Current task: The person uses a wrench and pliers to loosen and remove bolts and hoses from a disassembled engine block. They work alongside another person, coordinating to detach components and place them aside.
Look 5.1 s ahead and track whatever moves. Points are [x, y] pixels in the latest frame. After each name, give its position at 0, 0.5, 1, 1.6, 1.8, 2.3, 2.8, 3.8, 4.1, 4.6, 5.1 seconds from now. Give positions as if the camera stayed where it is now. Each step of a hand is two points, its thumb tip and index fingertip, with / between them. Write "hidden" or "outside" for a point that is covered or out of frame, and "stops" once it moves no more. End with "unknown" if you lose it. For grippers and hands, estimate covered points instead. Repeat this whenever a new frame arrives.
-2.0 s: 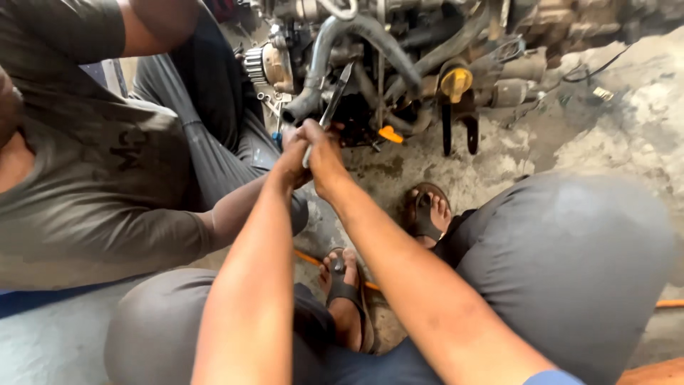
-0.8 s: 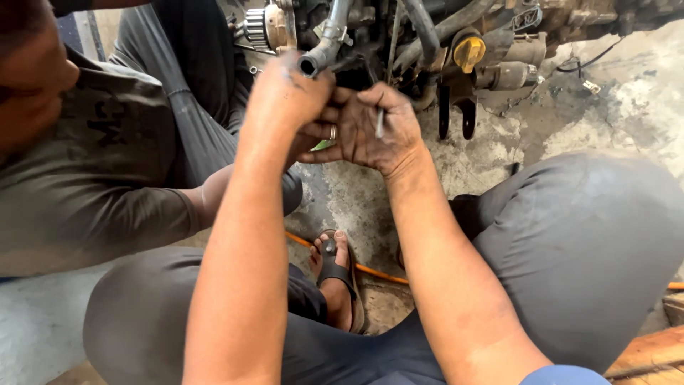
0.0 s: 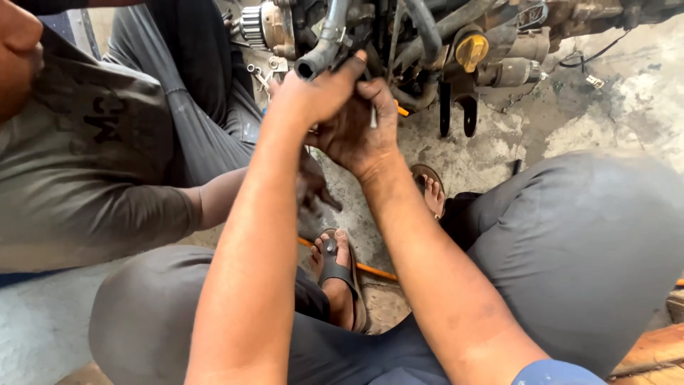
metal pliers: [370, 90] [383, 86] [397, 82] [343, 187] [372, 226] [355, 203] stops
left hand: [366, 55]/[338, 54] [360, 95]/[334, 90] [341, 40]/[339, 56] [322, 122]/[309, 112] [277, 148]/[261, 132] [230, 156]/[223, 120] [257, 159]/[248, 120] [261, 159]/[255, 118] [262, 157]/[255, 118] [258, 157]/[248, 117] [265, 160]/[254, 123]
right hand: [362, 80]/[316, 67] [332, 74]/[310, 82] [395, 66]/[335, 60] [337, 181]/[335, 187] [367, 205]/[369, 209] [348, 145]/[353, 134] [343, 183]/[347, 174] [341, 193]/[346, 185] stops

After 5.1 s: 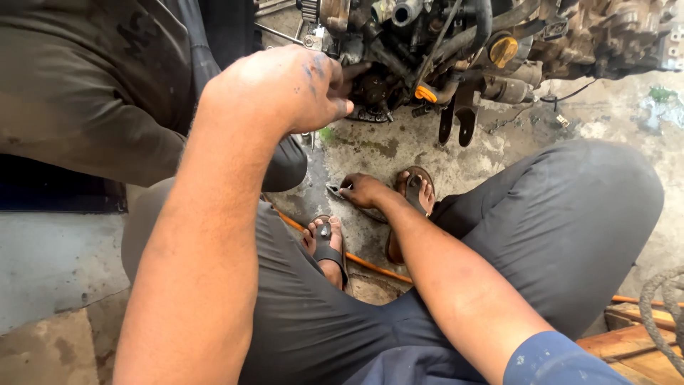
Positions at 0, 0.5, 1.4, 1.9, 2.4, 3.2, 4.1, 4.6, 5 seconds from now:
left hand: [343, 109]/[332, 83] [342, 109]/[329, 83] [346, 108]/[331, 78] [346, 107]/[333, 78] [347, 108]/[332, 82] [342, 112]/[330, 91] [307, 96]/[292, 72] [323, 115]/[316, 96] [325, 114]/[318, 95]
right hand: [341, 192]/[345, 187] [342, 192]/[344, 187] [339, 195]/[342, 191] [340, 195]/[342, 190] [340, 195]/[343, 190] [340, 198]/[342, 191] [328, 205]/[331, 204] [330, 205]/[333, 210] [330, 205]/[334, 210]

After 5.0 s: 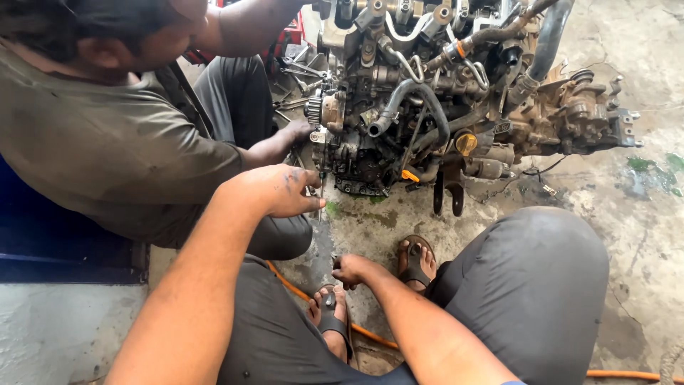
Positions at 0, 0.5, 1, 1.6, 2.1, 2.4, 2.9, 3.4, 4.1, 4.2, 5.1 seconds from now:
T-handle socket wrench: hidden hidden [351, 221] [351, 221] [351, 221] [351, 221] [352, 184] [339, 205] [345, 180] [353, 180] [337, 196]
left hand: [322, 205]/[316, 187] [322, 205]/[319, 184] [327, 206]/[318, 189] [344, 202]/[341, 183] [335, 182]/[331, 165] [349, 220]/[347, 190] [374, 237]/[375, 191] [360, 212]/[350, 171] [358, 247]/[347, 226] [367, 230]/[357, 220] [326, 211]/[328, 198]
right hand: [335, 272]/[339, 277] [334, 273]/[340, 278] [332, 273]/[336, 275] [334, 274]/[338, 276] [329, 270]/[331, 272] [326, 257]/[326, 262] [368, 178]/[352, 181] [365, 166]/[350, 180] [367, 145]/[357, 153] [373, 144]/[361, 150] [290, 230]/[305, 232]

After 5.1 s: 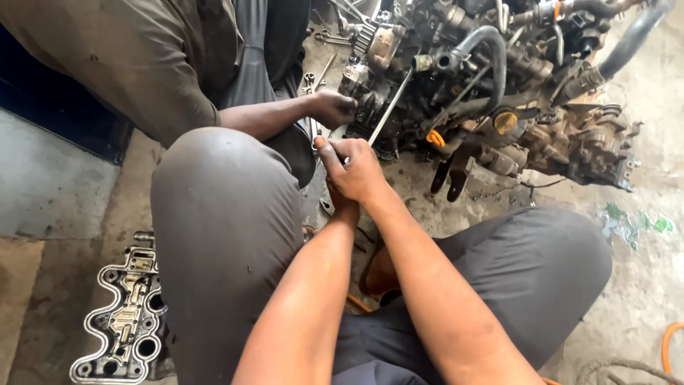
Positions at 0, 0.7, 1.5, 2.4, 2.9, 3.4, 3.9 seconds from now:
T-handle socket wrench: [381, 125] [397, 132] [373, 122] [380, 101] [391, 114] [385, 119] [379, 123]
left hand: [336, 160]/[341, 150] [311, 142]/[322, 153] [333, 127]/[344, 136] [354, 164]/[368, 177] [384, 164]/[379, 165] [387, 165]/[381, 165] [349, 163]/[352, 181]
right hand: [318, 141]/[327, 154] [313, 140]/[316, 146] [315, 158]/[338, 173] [379, 106]/[381, 111] [396, 108]/[383, 112] [397, 110]/[384, 116] [392, 111]/[381, 118]

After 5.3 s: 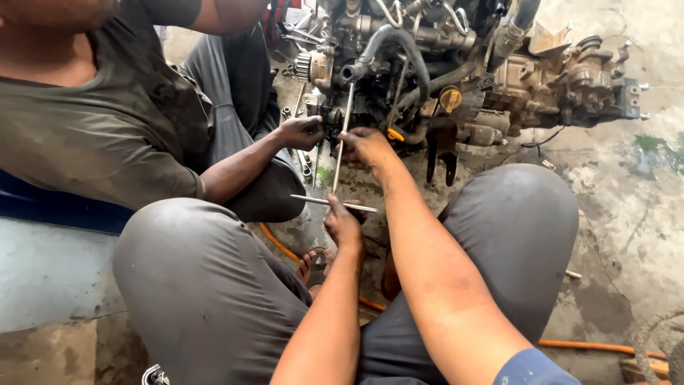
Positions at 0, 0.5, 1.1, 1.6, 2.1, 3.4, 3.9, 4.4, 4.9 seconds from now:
left hand: [327, 198]/[349, 207] [326, 204]/[318, 199] [321, 208]/[333, 210] [352, 205]/[354, 210] [338, 188]/[333, 170] [329, 212]/[301, 209] [320, 199]/[352, 192] [299, 187]/[301, 178] [328, 187]/[355, 191]
right hand: [341, 136]/[340, 140] [337, 143]/[335, 146] [335, 137]/[333, 142] [327, 132]/[332, 140] [335, 123]/[331, 139] [339, 131]/[336, 145] [336, 123]/[333, 136] [342, 119]/[343, 132] [342, 122]/[339, 133]

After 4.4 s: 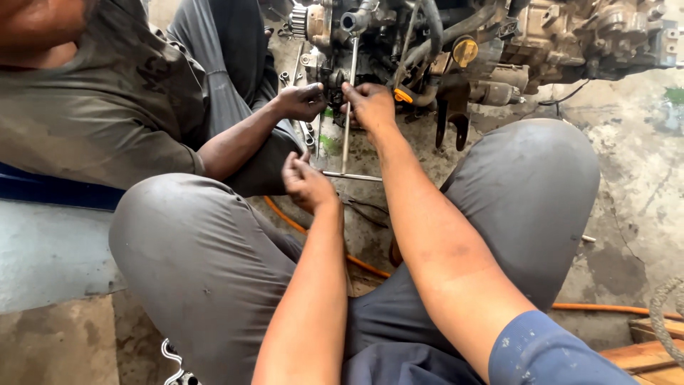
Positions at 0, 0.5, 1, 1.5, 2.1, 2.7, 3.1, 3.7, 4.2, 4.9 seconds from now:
T-handle socket wrench: [349, 105] [349, 104] [342, 102] [339, 103] [345, 107] [342, 109] [351, 118] [366, 123] [350, 118] [356, 125]
left hand: [300, 159]/[302, 149] [331, 158]/[359, 161] [339, 169]/[348, 183] [332, 151]/[317, 135] [353, 183]/[325, 158] [316, 124]/[300, 127] [354, 140]/[345, 142] [375, 112]/[378, 130] [372, 107]/[374, 125] [374, 102]/[373, 122]
right hand: [344, 84]/[346, 98] [344, 87]/[342, 100] [334, 96]/[335, 105] [330, 93]/[338, 96] [338, 85]/[341, 91] [336, 112]/[336, 122] [343, 111]/[349, 127] [355, 190]/[347, 179] [354, 165]/[350, 172] [355, 204]/[337, 194]

